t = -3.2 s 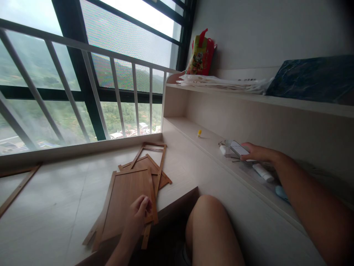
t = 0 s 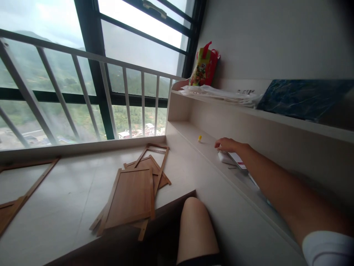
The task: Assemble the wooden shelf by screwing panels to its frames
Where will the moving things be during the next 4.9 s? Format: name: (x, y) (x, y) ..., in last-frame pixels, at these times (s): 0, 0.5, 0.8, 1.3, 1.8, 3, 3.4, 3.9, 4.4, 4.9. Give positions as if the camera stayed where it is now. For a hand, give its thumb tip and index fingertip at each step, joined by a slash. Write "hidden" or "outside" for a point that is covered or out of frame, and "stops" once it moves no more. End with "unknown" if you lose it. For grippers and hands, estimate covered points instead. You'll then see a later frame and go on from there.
wooden shelf panel: (131, 197) (131, 197) (131, 197) (131, 197) (131, 197) (142, 206) (140, 207) (138, 210) (135, 209) (99, 211)
open wooden side frame: (153, 167) (153, 167) (153, 167) (153, 167) (153, 167) (153, 167) (156, 180) (156, 180) (155, 180) (153, 180)
right hand: (219, 149)/(216, 148) (222, 151)/(219, 150) (219, 150)/(218, 150) (181, 157)/(183, 156) (171, 228)/(172, 228) (163, 224)/(165, 224) (162, 227)/(162, 226) (163, 225)/(162, 220) (164, 219)/(162, 224) (172, 212)/(168, 210)

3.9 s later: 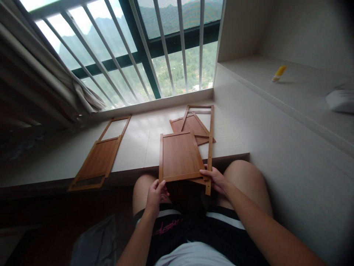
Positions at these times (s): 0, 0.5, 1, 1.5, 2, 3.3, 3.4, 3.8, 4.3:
wooden shelf panel: (180, 156) (177, 154) (152, 149) (134, 157) (153, 160) (136, 163) (132, 170) (112, 186) (121, 174)
open wooden side frame: (198, 136) (197, 136) (194, 136) (204, 129) (223, 125) (183, 129) (178, 129) (164, 129) (175, 126)
wooden shelf panel: (192, 127) (192, 127) (192, 127) (192, 127) (192, 127) (158, 129) (152, 131) (134, 134) (131, 131)
left hand: (166, 181)/(165, 185) (163, 172)/(164, 173) (133, 169)/(132, 165) (111, 178)/(109, 168) (126, 180)/(128, 168) (104, 186)/(109, 174) (96, 194)/(102, 181) (59, 221)/(69, 206) (76, 201)/(86, 188)
right hand: (201, 172)/(201, 168) (202, 167)/(201, 171) (211, 163)/(207, 161) (226, 160)/(222, 148) (248, 151)/(242, 136) (196, 158)/(188, 151) (189, 157)/(182, 150) (168, 152)/(164, 148) (184, 146)/(179, 139)

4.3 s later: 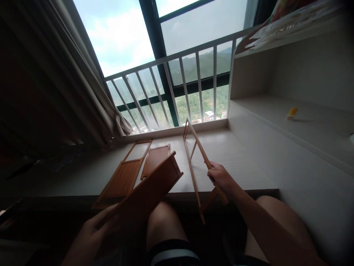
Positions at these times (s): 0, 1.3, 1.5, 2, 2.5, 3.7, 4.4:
wooden shelf panel: (147, 196) (203, 175) (202, 171) (203, 169) (200, 170) (193, 171) (189, 170)
open wooden side frame: (194, 152) (236, 145) (234, 143) (231, 143) hidden (227, 143) (230, 147)
left hand: (120, 216)/(123, 205) (174, 168)/(176, 168) (175, 166)/(177, 166) (180, 164)/(176, 166) (219, 168)/(213, 166) (222, 171)/(229, 165) (223, 170)/(231, 164)
right hand: (208, 174)/(202, 166) (243, 150)/(241, 154) (238, 148)/(235, 151) (233, 149)/(229, 151) unknown

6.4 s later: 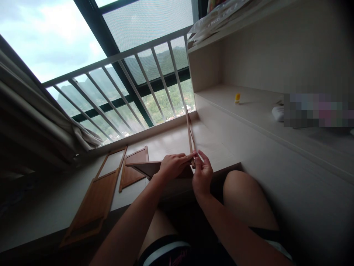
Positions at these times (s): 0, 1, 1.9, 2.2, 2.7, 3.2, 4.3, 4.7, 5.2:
wooden shelf panel: (157, 171) (156, 172) (155, 177) (151, 178) (151, 176) (153, 173) stops
left hand: (189, 163)/(195, 152) (187, 162)/(196, 151) (186, 165)/(193, 153) (185, 165)/(190, 152) (187, 165)/(189, 152) (186, 161)/(192, 151) (193, 165)/(191, 151) (194, 164)/(192, 151) (194, 167)/(191, 153)
right hand: (198, 158)/(198, 151) (191, 167)/(193, 159) (188, 167)/(191, 160) (187, 168)/(189, 160) (188, 167)/(190, 160) (188, 166)/(191, 157) (189, 166)/(192, 154) (196, 160)/(193, 155) (194, 160)/(191, 158)

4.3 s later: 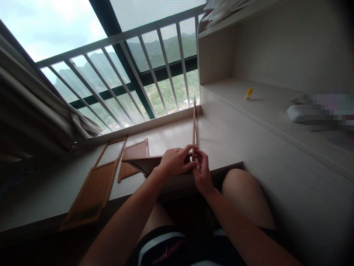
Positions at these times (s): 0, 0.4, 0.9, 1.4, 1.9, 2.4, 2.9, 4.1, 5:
right hand: (193, 163)/(197, 151) (200, 157)/(198, 152) (198, 157)/(196, 154) (198, 155)/(197, 158) (200, 155)/(199, 162) (201, 154)/(203, 168) (217, 149)/(221, 162) (310, 135)/(297, 134) (312, 137)/(308, 130)

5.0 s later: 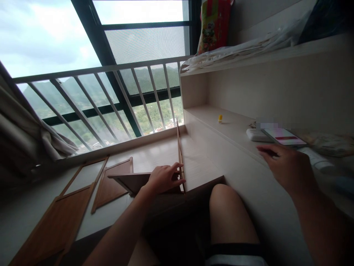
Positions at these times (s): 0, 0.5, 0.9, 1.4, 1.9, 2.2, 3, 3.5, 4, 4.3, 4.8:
metal hex key: (273, 156) (198, 167) (190, 171) stops
right hand: (262, 152)/(258, 148) (206, 166)/(206, 167) (196, 170)/(197, 171) (197, 169)/(198, 170) (197, 172)/(198, 173) (197, 172)/(200, 173) (193, 169)/(191, 169) (195, 171)/(191, 169) (193, 170)/(194, 174) (193, 168)/(196, 175) (195, 172)/(194, 173)

